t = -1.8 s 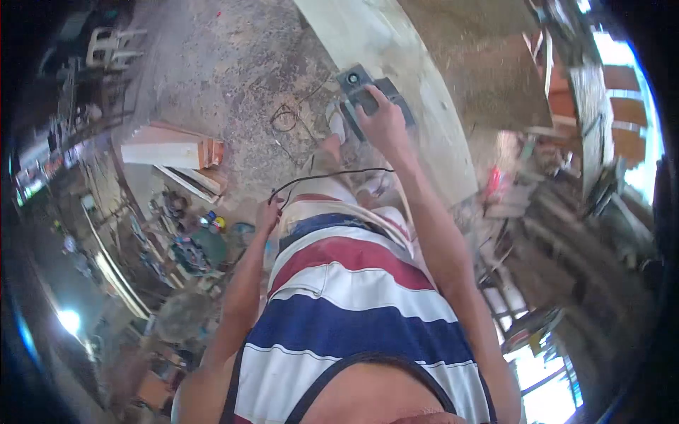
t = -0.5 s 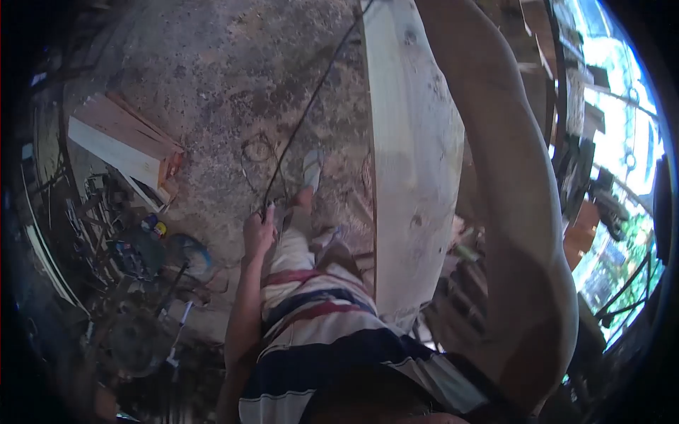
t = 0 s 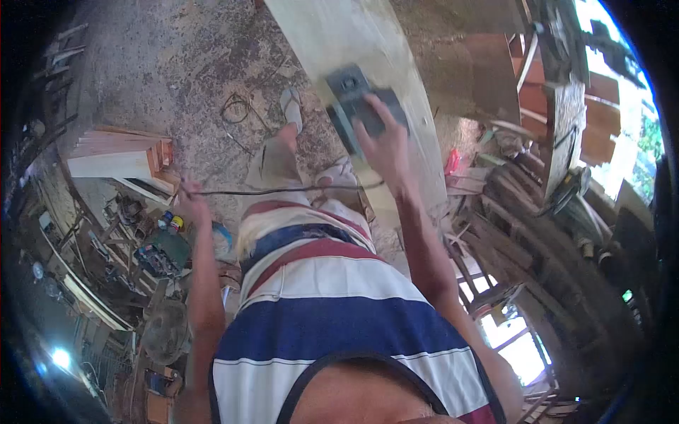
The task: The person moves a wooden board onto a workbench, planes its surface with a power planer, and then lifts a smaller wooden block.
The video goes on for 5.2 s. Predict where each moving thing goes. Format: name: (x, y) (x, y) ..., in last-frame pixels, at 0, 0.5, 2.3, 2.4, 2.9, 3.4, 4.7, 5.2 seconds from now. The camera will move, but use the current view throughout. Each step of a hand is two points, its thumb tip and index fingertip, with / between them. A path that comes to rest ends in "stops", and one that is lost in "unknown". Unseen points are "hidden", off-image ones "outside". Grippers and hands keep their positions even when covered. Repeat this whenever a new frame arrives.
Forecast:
gray electric hand planer: (363, 109) (411, 246) hidden (372, 38) (418, 245) (416, 173) (410, 230) (397, 158)
black power cord: (265, 192) (335, 227) hidden (271, 121) (346, 227) (315, 197) (323, 218) (301, 185)
left hand: (190, 185)/(191, 178) (290, 190)/(295, 180) unknown
right hand: (358, 122)/(368, 96) (404, 261)/(416, 246) unknown

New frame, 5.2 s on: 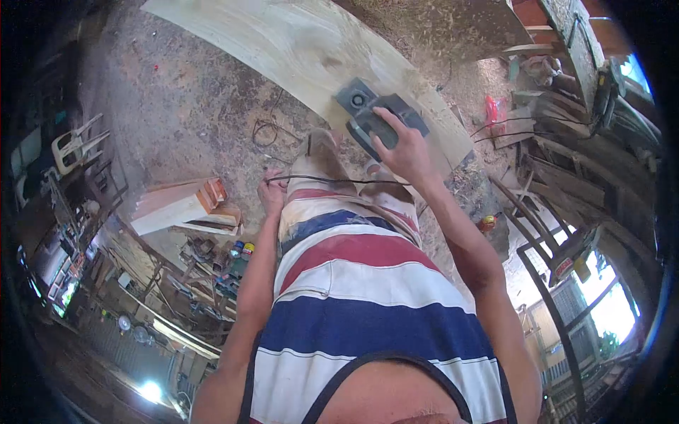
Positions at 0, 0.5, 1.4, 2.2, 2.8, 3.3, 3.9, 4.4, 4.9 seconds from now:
gray electric hand planer: (380, 119) (300, 43) (417, 179) (316, 98) (430, 199) (416, 167) (411, 152) (455, 177) (441, 146)
black power cord: (324, 179) (273, 178) (329, 205) (278, 183) (338, 206) (321, 189) (362, 205) (375, 212) (385, 210)
left hand: (270, 171)/(281, 171) (230, 182)/(238, 175) (286, 204)/(294, 202) (257, 208)/(263, 203) (302, 202)/(306, 197) (288, 205)/(295, 203) (309, 212)/(315, 206) (309, 213)/(312, 205) (305, 203)/(316, 193)
right hand: (375, 138)/(377, 110) (270, 55)/(275, 43) (409, 198)/(413, 173) (285, 119)/(286, 100) (421, 221)/(423, 196) (397, 188)/(399, 160) (405, 164)/(408, 137) (454, 184)/(457, 163) (443, 154)/(446, 132)

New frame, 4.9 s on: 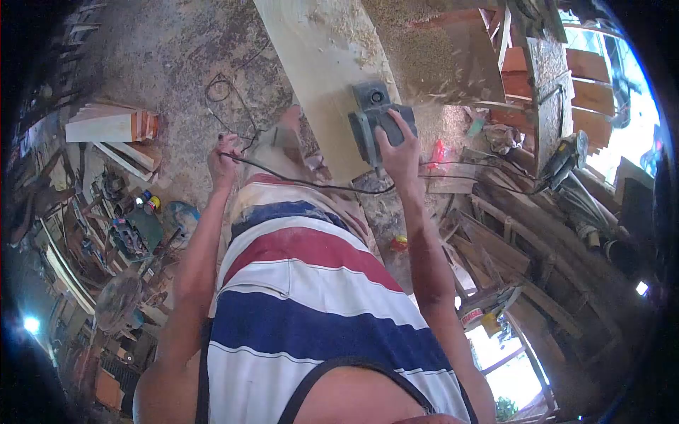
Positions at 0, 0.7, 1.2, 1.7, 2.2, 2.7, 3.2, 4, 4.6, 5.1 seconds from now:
gray electric hand planer: (380, 122) (338, 6) (417, 179) (392, 76) outside (385, 62) (417, 164) outside outside outside
black power cord: (297, 181) (293, 103) (338, 161) (325, 166) (346, 129) (342, 144) (337, 157) (347, 128) (332, 54) (284, 73)
left hand: (222, 137)/(237, 137) (197, 91)/(210, 82) (313, 98)/(308, 68) (306, 96)/(307, 67) (304, 90)/(302, 70) unknown
right hand: (380, 129)/(390, 111) outside (415, 191)/(425, 171) (392, 86)/(399, 69) outside unknown

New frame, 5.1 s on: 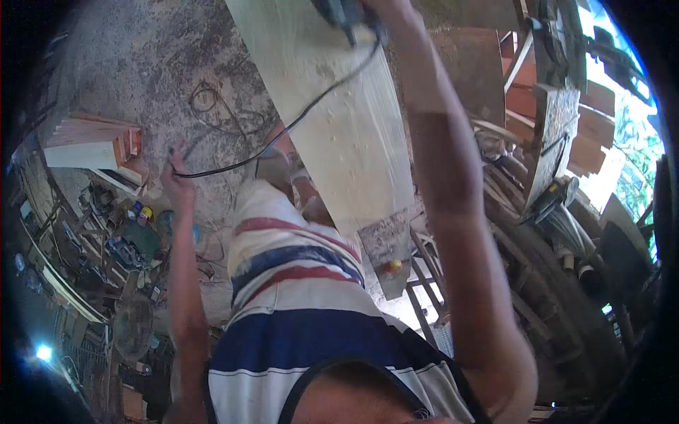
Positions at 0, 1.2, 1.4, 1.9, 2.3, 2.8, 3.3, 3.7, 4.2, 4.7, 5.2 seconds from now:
gray electric hand planer: (345, 13) (358, 77) (372, 144) (385, 239) (366, 191) (316, 50) (383, 237) (379, 220) (374, 211) (375, 226) (385, 212)
black power cord: (286, 129) (307, 210) (306, 217) (304, 231) (301, 225) (289, 174) (278, 220) (275, 217) (252, 203) (263, 212) (257, 202)
left hand: (172, 159)/(177, 145) (222, 201)/(228, 191) unknown
right hand: (354, 2)/outside (359, 64)/(366, 47) unknown

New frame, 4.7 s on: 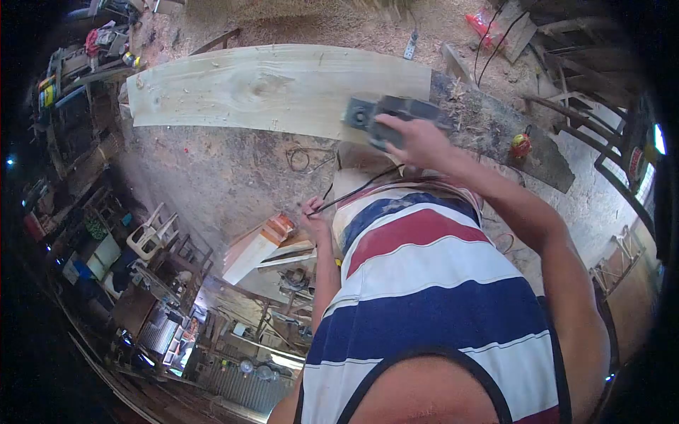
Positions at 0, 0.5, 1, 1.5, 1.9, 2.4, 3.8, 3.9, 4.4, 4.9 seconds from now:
gray electric hand planer: (393, 123) (379, 105) (395, 98) (367, 88) (429, 84) (309, 62) (241, 73) (208, 73) (142, 84) (227, 91)
black power cord: (352, 192) (348, 189) (368, 189) (368, 188) (403, 159) (404, 149) (345, 160) (335, 145) (221, 116) (285, 170)
left hand: (303, 205)/(312, 197) (296, 210)/(303, 203) (307, 207)/(320, 199) (304, 189)/(292, 178) (340, 140)/(314, 129) (335, 146)/(312, 131) (288, 199)/(293, 190) (286, 193)/(295, 186) (207, 178)/(217, 171) (247, 209)/(251, 207)
right hand: (388, 148)/(380, 120) (370, 130)/(361, 103) (397, 114)/(385, 90) (357, 110)/(350, 85) (444, 98)/(431, 73) (310, 64)/(302, 48) (233, 73)/(230, 61) (194, 75)/(196, 61) (124, 89)/(127, 86) (234, 94)/(224, 79)

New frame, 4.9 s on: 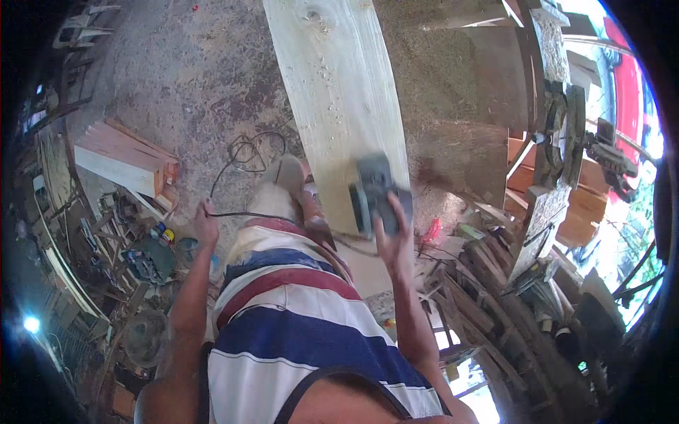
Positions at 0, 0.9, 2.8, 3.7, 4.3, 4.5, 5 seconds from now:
gray electric hand planer: (379, 198) (341, 12) outside (363, 340) (339, 347) (348, 340) (388, 313)
black power cord: (276, 217) (283, 170) (327, 112) (332, 329) (320, 340) (329, 331) (335, 303)
left hand: (209, 203)/(207, 196) (208, 135)/(212, 140) (249, 80)/(252, 56) (387, 191)/(399, 164) (352, 286)/(370, 278) (352, 281)/(370, 272) (354, 282)/(370, 269)
right hand: (379, 215)/(391, 192) (331, 9)/outside outside (367, 338)/(375, 332) (338, 347)/(349, 341) (359, 342)/(367, 336) (399, 318)/(403, 314)

